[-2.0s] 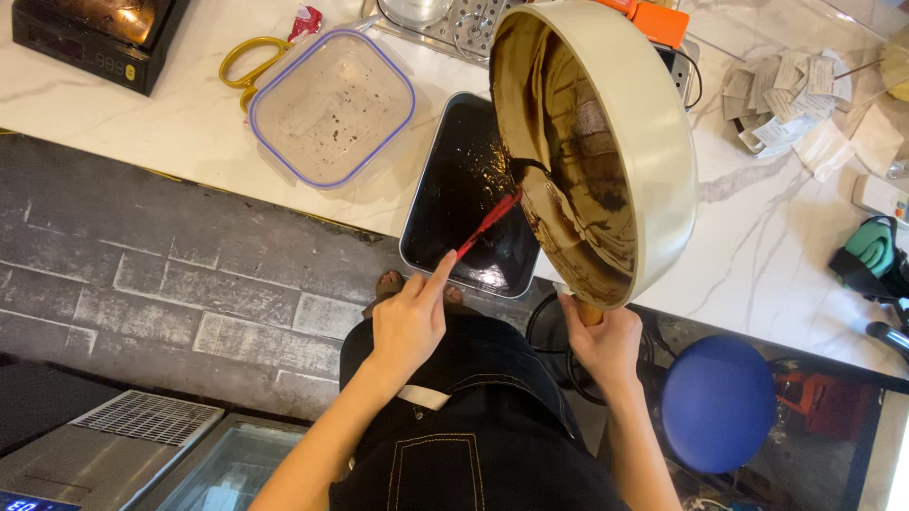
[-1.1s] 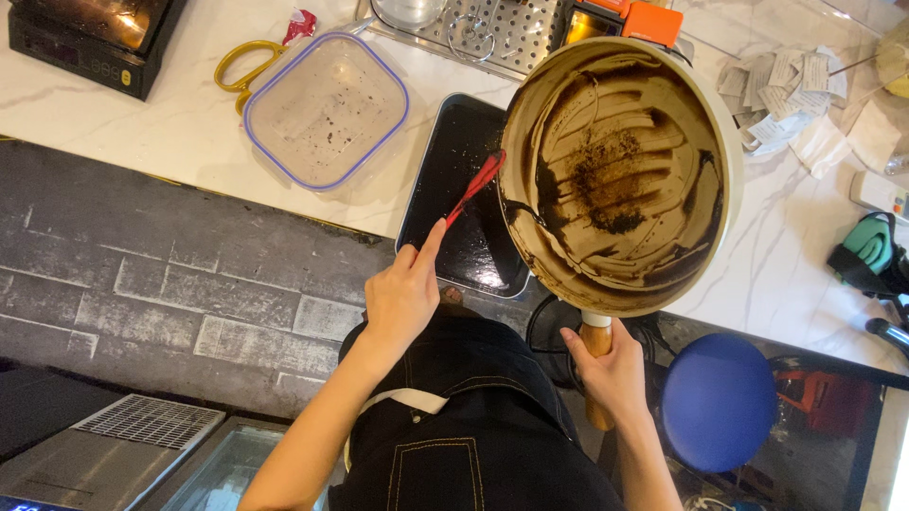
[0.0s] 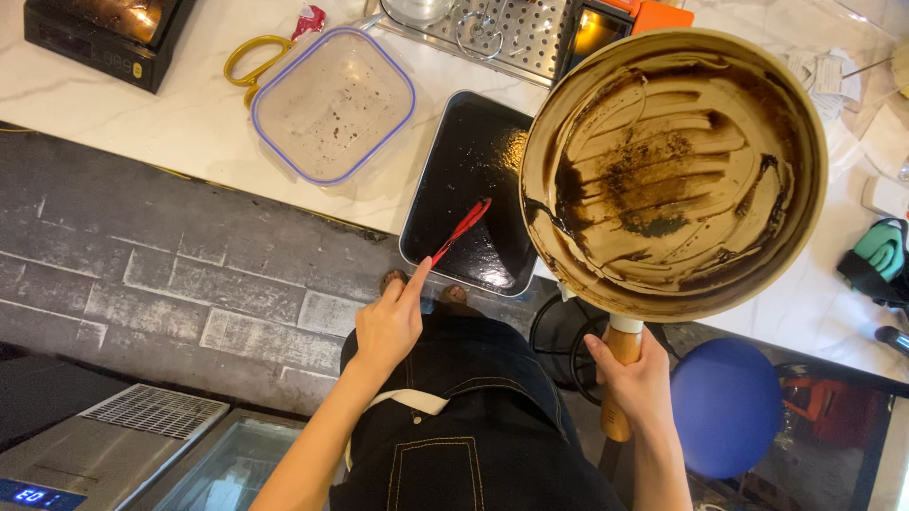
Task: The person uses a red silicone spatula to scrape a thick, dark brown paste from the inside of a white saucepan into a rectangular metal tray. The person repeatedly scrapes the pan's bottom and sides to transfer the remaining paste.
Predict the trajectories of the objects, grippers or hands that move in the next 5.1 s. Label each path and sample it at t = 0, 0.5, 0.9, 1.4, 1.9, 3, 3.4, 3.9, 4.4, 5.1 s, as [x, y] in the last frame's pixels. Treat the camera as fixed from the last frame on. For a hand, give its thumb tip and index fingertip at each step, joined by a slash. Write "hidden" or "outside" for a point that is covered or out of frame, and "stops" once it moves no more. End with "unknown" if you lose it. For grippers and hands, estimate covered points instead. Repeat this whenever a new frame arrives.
white saucepan with wooden handle: [672, 176] [685, 168] [685, 167] [687, 152] [661, 143] [637, 139] [645, 144] [617, 160] [616, 150] [643, 130]
red silicone spatula: [457, 234] [463, 245] [472, 235] [465, 223] [467, 224] [491, 220] [578, 74] [716, 36] [704, 122] [687, 244]
left hand: [413, 290]/[425, 258] [415, 294]/[430, 266] [425, 288]/[439, 258] [419, 280]/[434, 246] [417, 275]/[432, 245] [437, 256]/[442, 239] [512, 77]/[507, 83] [698, 19]/[660, 17] [790, 179]/[799, 160] [613, 262]/[612, 246]
right hand: [588, 338]/[605, 342] [590, 335]/[605, 339] [597, 337]/[616, 341] [597, 313]/[618, 322] [586, 305]/[611, 308] [577, 304]/[592, 307] [585, 311]/[600, 312] [577, 317]/[594, 317] [581, 312]/[593, 308] [578, 300]/[596, 301]

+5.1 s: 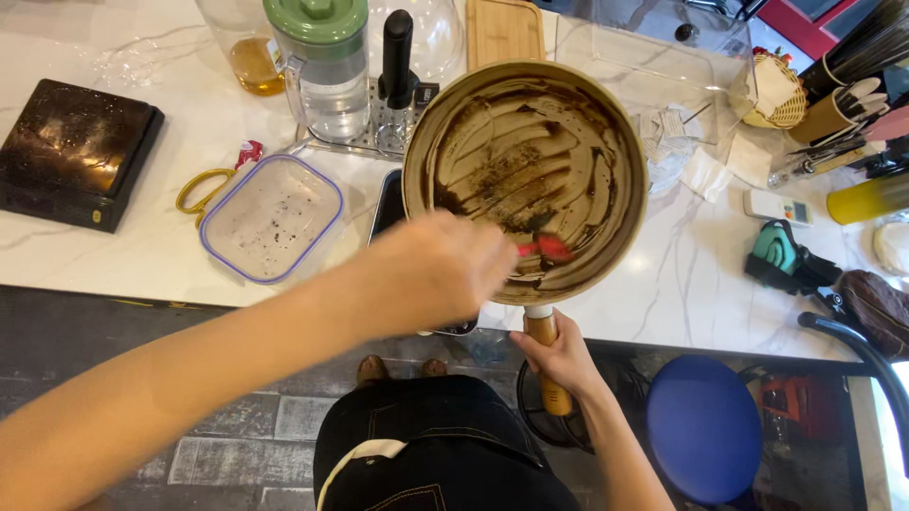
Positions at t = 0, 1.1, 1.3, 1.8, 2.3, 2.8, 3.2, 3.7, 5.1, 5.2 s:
white saucepan with wooden handle: [525, 185] [509, 198] [497, 197] [511, 175] [507, 175] [518, 174] [516, 170] [525, 165] [510, 175] [507, 176]
red silicone spatula: [531, 248] [562, 162] [593, 241] hidden hidden hidden hidden [539, 215] [476, 190] [472, 188]
left hand: [483, 274]/[479, 262] [538, 152]/[518, 148] [570, 215]/[560, 207] [506, 262]/[510, 246] [529, 201]/[523, 190] [518, 213]/[515, 201] [505, 250]/[505, 233] [483, 244]/[481, 231] [442, 211]/[436, 197] [437, 219]/[431, 208]
right hand: [512, 335]/[529, 334] [514, 342]/[525, 329] [515, 338]/[526, 328] [517, 326]/[527, 317] [511, 319]/[530, 314] [518, 309]/[534, 304] [520, 309]/[537, 301] [522, 305]/[542, 298] [527, 305]/[549, 304] [528, 306]/[548, 304]

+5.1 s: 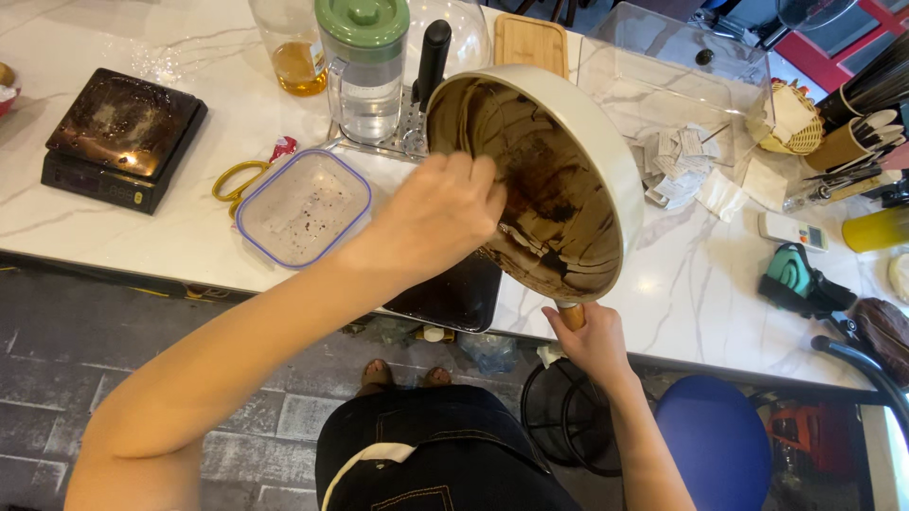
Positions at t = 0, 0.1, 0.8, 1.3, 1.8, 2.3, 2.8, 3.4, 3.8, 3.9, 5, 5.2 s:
white saucepan with wooden handle: [535, 185] [533, 185] [536, 186] [532, 185] [531, 180] [541, 179] [534, 185] [527, 179] [513, 190] [515, 188] [536, 178] [545, 180]
red silicone spatula: [514, 187] [510, 185] [480, 164] [471, 125] [543, 166] [466, 136] [450, 169] [461, 191] [471, 213] [477, 212] [521, 262] [514, 261]
left hand: [479, 205]/[475, 192] [473, 214]/[469, 203] [445, 185]/[446, 170] [442, 157]/[429, 147] [508, 209]/[515, 176] [425, 163]/[420, 151] [414, 189]/[425, 169] [428, 204]/[445, 180] [442, 231]/[458, 206] [442, 237]/[457, 211] [494, 313]/[494, 295] [475, 304]/[486, 275]

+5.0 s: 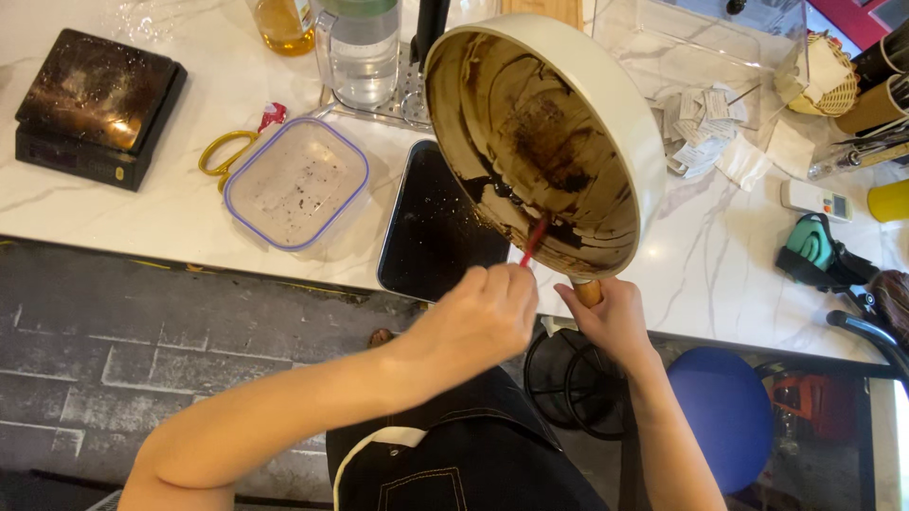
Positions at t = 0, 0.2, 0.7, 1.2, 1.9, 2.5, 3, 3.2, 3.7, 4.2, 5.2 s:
white saucepan with wooden handle: [545, 146] [555, 149] [595, 130] [641, 134] [613, 141] [627, 133] [619, 138] [618, 137] [638, 132] [615, 142] [609, 147]
red silicone spatula: [531, 247] [525, 249] [567, 271] [563, 293] [535, 260] [556, 269] [515, 246] [534, 290] [516, 266] [538, 288] [496, 247]
left hand: [502, 302]/[502, 284] [481, 296]/[494, 264] [522, 327]/[523, 294] [521, 338]/[517, 309] [517, 325]/[513, 288] [537, 344]/[529, 302] [493, 319]/[488, 276] [503, 351]/[502, 316] [470, 323]/[480, 277] [479, 338]/[501, 300] [450, 299]/[465, 258]
right hand: [559, 290]/[586, 300] [561, 291]/[582, 286] [553, 285]/[576, 286] [559, 281]/[579, 293] [555, 280]/[569, 279] [556, 282]/[575, 282] [560, 289]/[578, 290] [560, 286]/[576, 283] [563, 291]/[583, 295] [562, 289]/[577, 283] [567, 293]/[584, 285]

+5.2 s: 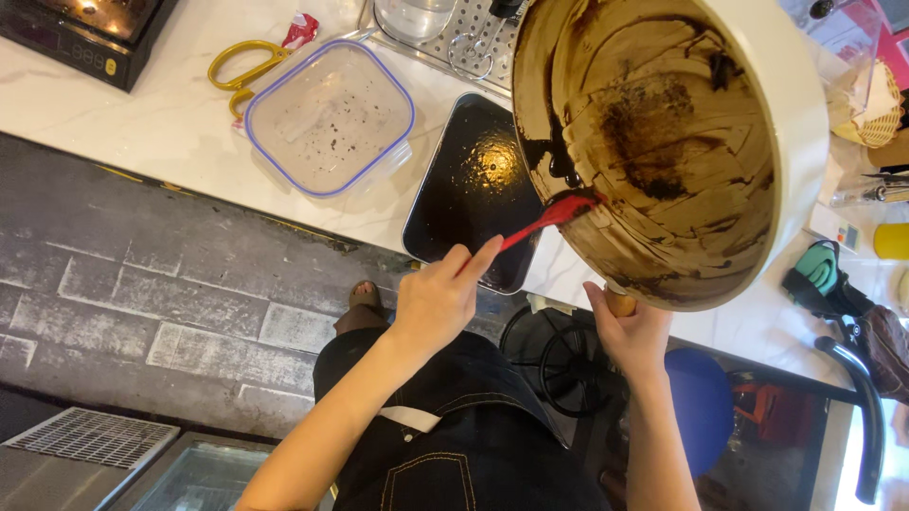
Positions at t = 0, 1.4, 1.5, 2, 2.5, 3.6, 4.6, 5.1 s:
white saucepan with wooden handle: [669, 139] [663, 130] [667, 128] [679, 125] [674, 132] [616, 125] [587, 116] [573, 122]
red silicone spatula: [531, 229] [509, 190] [512, 189] [478, 220] [513, 212] [512, 146] [485, 200] [469, 205]
left hand: [470, 276]/[498, 236] [466, 219]/[475, 203] [469, 222]/[480, 209] [442, 249]/[448, 231] [456, 238]/[475, 214] [453, 171]/[477, 148] [434, 213]/[450, 194] [415, 232]/[432, 213]
right hand: [588, 286]/[607, 280] [596, 286]/[615, 273] [594, 286]/[613, 279] [601, 282]/[617, 287] [602, 280]/[618, 278] [595, 278]/[607, 272] [582, 263]/[601, 268] [582, 266]/[600, 268]

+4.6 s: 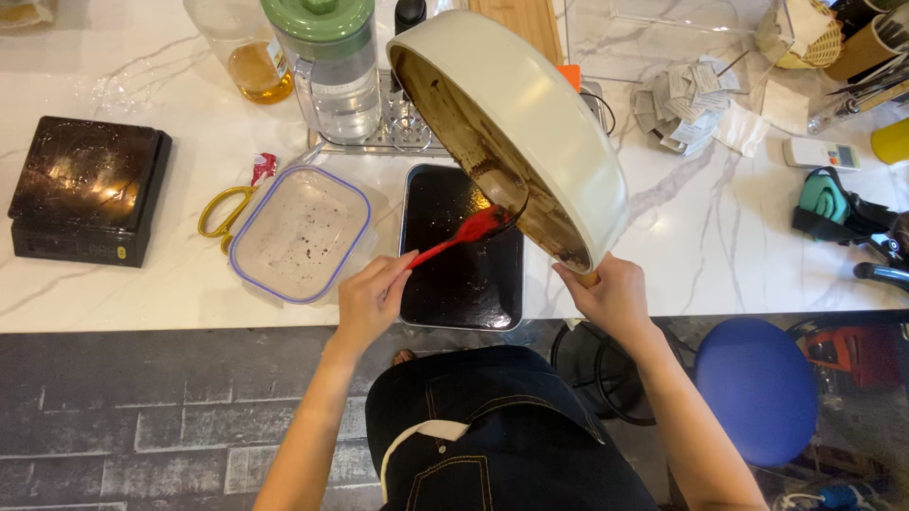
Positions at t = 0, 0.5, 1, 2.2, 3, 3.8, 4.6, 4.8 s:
white saucepan with wooden handle: [510, 142] [501, 151] [512, 166] [520, 139] [536, 132] [537, 136] [547, 169] [561, 177]
red silicone spatula: [446, 246] [435, 254] [419, 216] [464, 257] [450, 254] [468, 268] [443, 226] [436, 211]
left hand: [407, 272]/[413, 252] [398, 294]/[404, 273] [375, 260]/[385, 238] [414, 292]/[434, 267] [403, 297]/[420, 268] [412, 304]/[435, 277] [401, 270]/[418, 241] [395, 258]/[411, 230]
right hand: [557, 269]/[578, 266] [559, 271]/[578, 266] [572, 280]/[589, 278] [549, 276]/[563, 271] [551, 270]/[568, 272] [552, 271]/[566, 265] [561, 299]/[574, 292] [569, 308]/[582, 298]

